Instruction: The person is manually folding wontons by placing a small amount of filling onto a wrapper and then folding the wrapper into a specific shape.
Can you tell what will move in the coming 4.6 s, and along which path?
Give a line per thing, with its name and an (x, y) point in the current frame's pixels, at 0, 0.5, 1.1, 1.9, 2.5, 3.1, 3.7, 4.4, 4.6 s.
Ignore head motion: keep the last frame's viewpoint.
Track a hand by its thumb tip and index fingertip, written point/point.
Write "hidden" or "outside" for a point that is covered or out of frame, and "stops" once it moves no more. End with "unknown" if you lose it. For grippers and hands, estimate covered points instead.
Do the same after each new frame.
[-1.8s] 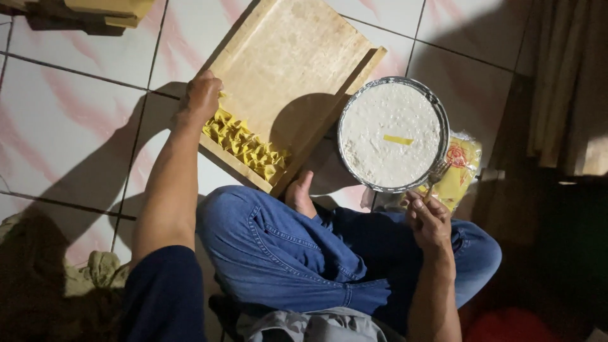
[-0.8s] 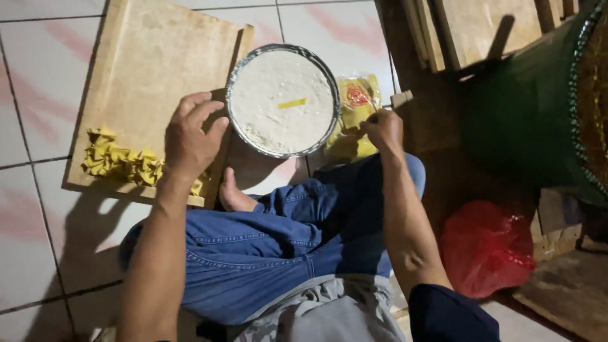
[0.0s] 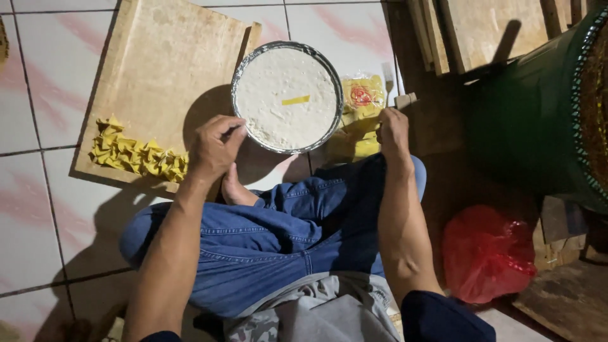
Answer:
metal fork: (388, 95) (394, 105) (342, 131) (288, 142) (289, 134) (279, 139) (243, 146) (260, 133) (262, 136)
yellow wonton wrapper: (369, 143) (367, 132) (277, 143) (213, 128) (214, 127) (214, 126) (223, 128) (229, 132) (229, 133)
left hand: (245, 128)/(246, 125) (345, 141)/(357, 121) (286, 146)/(280, 142) (199, 114)/(201, 116) (195, 112)/(199, 114) (195, 111)/(202, 118) (193, 116)/(218, 117) (209, 110)/(217, 123) (212, 113)/(219, 124)
right hand: (382, 117)/(380, 121) (383, 135)/(381, 134) (349, 149)/(340, 143) (306, 157)/(292, 145) (308, 154)/(297, 143) (302, 157)/(283, 141) (264, 160)/(251, 151) (280, 139)/(269, 138) (281, 141)/(270, 139)

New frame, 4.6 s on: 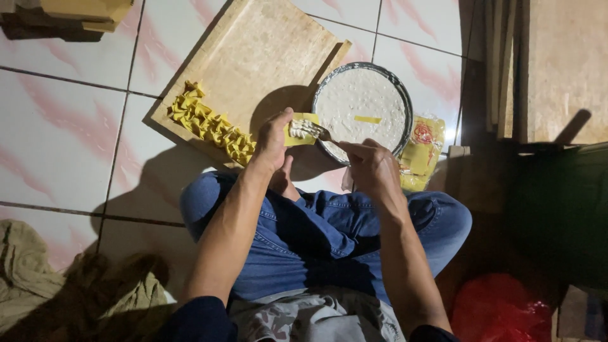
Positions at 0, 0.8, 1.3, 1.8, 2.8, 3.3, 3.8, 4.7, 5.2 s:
metal fork: (333, 141) (332, 145) (323, 142) (322, 146) (321, 152) (346, 146) (344, 150) (325, 152) (348, 156)
yellow wonton wrapper: (301, 129) (300, 128) (299, 122) (295, 115) (299, 123) (291, 116) (293, 117) (295, 119) (303, 127)
left hand: (294, 106)/(295, 118) (289, 103)/(291, 114) (280, 105)/(285, 115) (279, 101)/(285, 109) (286, 103)/(292, 113) (270, 96)/(283, 106) (277, 99)/(285, 108) (277, 100)/(286, 110) (291, 107)/(295, 121)
right hand: (349, 150)/(339, 145) (349, 157)/(340, 153) (339, 158)/(329, 150) (335, 163)/(326, 153) (333, 168)/(326, 161) (357, 165)/(354, 159) (355, 165)/(350, 158) (339, 166)/(333, 162) (360, 175)/(354, 168)

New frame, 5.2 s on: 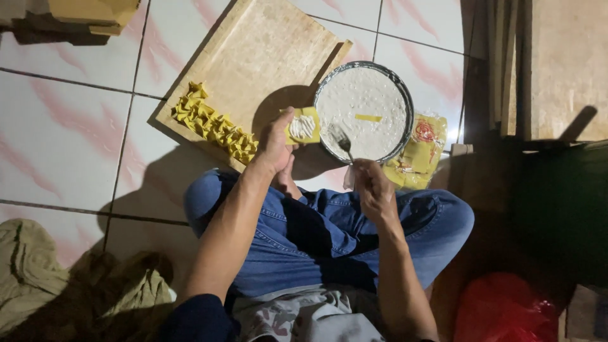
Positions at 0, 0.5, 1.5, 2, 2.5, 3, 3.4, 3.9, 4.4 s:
metal fork: (349, 154) (354, 164) (336, 176) (340, 179) (408, 186) (411, 197) (401, 200) (398, 205) (391, 194)
yellow wonton wrapper: (303, 125) (315, 160) (325, 155) (340, 169) (358, 170) (364, 177) (362, 181) (355, 185) (351, 186)
left hand: (291, 106)/(295, 119) (325, 135)/(321, 150) (318, 131)/(327, 141) (334, 147)/(336, 153) (349, 189)/(347, 155) (354, 185)/(350, 177) (356, 185)/(354, 180) (354, 187)/(351, 191) (354, 185)/(349, 190)
right hand: (360, 173)/(354, 165) (372, 170)/(363, 166) (351, 181)/(363, 191) (355, 177)/(362, 176) (377, 187)/(379, 177) (369, 183)/(383, 171) (363, 186)/(372, 181) (354, 190)/(372, 173) (354, 190)/(373, 166)

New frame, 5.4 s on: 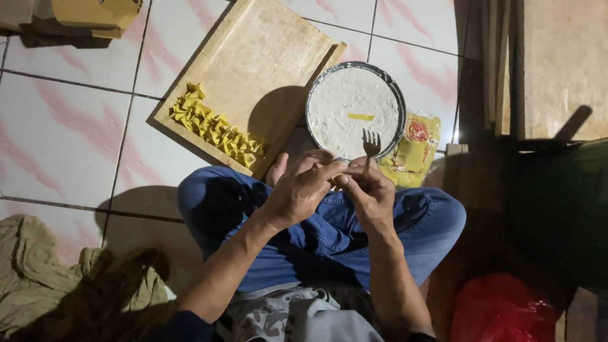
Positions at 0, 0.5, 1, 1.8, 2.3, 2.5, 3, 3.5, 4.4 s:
metal fork: (368, 163) (342, 95) (338, 97) (392, 157) (394, 154) (395, 158) (423, 156) (468, 142) (411, 160)
yellow wonton wrapper: (316, 158) (303, 145) (270, 117) (219, 103) (213, 108) (210, 108) stops
left hand: (330, 179)/(345, 164) (305, 154)/(303, 145) (271, 125)/(266, 115) (214, 103)/(219, 101) (214, 103)/(212, 102) (208, 106)/(211, 105) (215, 141)/(223, 143) (217, 144)/(225, 143) (277, 138)/(282, 129)
right hand: (333, 178)/(336, 173) (346, 105)/(340, 128) (341, 121)/(339, 97) (395, 174)/(386, 163) (397, 173)/(389, 161) (397, 173)/(390, 160) (417, 167)/(418, 154) (453, 154)/(457, 151) (410, 157)/(417, 157)

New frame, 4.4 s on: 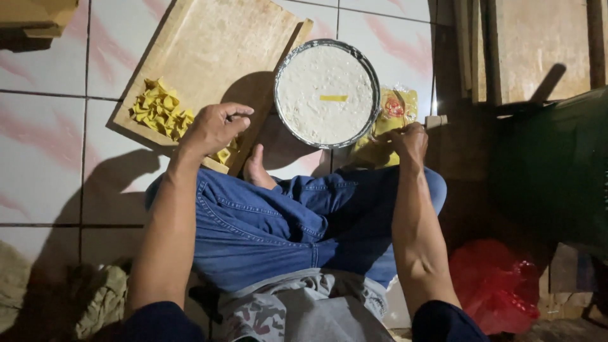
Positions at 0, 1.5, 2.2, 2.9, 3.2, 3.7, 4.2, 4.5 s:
metal fork: (391, 136) (448, 125) (441, 122) (440, 122) (417, 130) (431, 123) (459, 126) (463, 130)
yellow wonton wrapper: hidden (393, 131) (395, 135) (389, 123) (398, 119) (396, 129) (387, 132) (376, 125)
left hand: (245, 128)/(250, 118) (395, 124)/(391, 127) (406, 139)/(399, 123) (381, 122)/(382, 107) (388, 123)/(393, 100) (408, 138)/(401, 117) (380, 119)/(380, 125) (362, 108)/(362, 112)
right hand: (390, 132)/(397, 132) (420, 122)/(413, 123) (402, 126)/(400, 131) (413, 124)/(409, 119) (386, 138)/(391, 140) (403, 135)/(403, 139) (435, 134)/(432, 139) (443, 132)/(438, 137)

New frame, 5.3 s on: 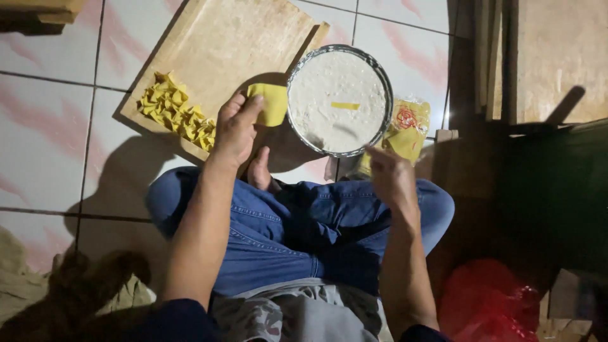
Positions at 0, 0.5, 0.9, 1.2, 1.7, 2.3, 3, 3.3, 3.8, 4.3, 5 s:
metal fork: (365, 144) (348, 152) (351, 146) (352, 146) (357, 140) (349, 148) (343, 152) (340, 148) (338, 146) (321, 142) (301, 137)
yellow wonton wrapper: (269, 104) (270, 112) (269, 109) (270, 110) (266, 112) (273, 114) (271, 113) (272, 113) (273, 114) (276, 114) (269, 113)
left hand: (261, 96)/(262, 92) (262, 97)/(262, 100) (251, 92)/(255, 103) (254, 90)/(258, 101) (252, 92)/(257, 103) (259, 95)/(261, 103) (257, 95)/(261, 103) (259, 93)/(263, 100) (257, 96)/(262, 102) (257, 99)/(262, 102) (243, 98)/(262, 97)
right hand: (370, 165)/(361, 148) (362, 172)/(353, 161) (372, 164)/(358, 157) (366, 156)/(363, 157) (374, 154)/(362, 148) (363, 168)/(350, 158) (355, 168)/(356, 167) (342, 162)/(337, 155) (344, 159)/(334, 151) (335, 160)/(326, 144) (316, 155)/(308, 146)

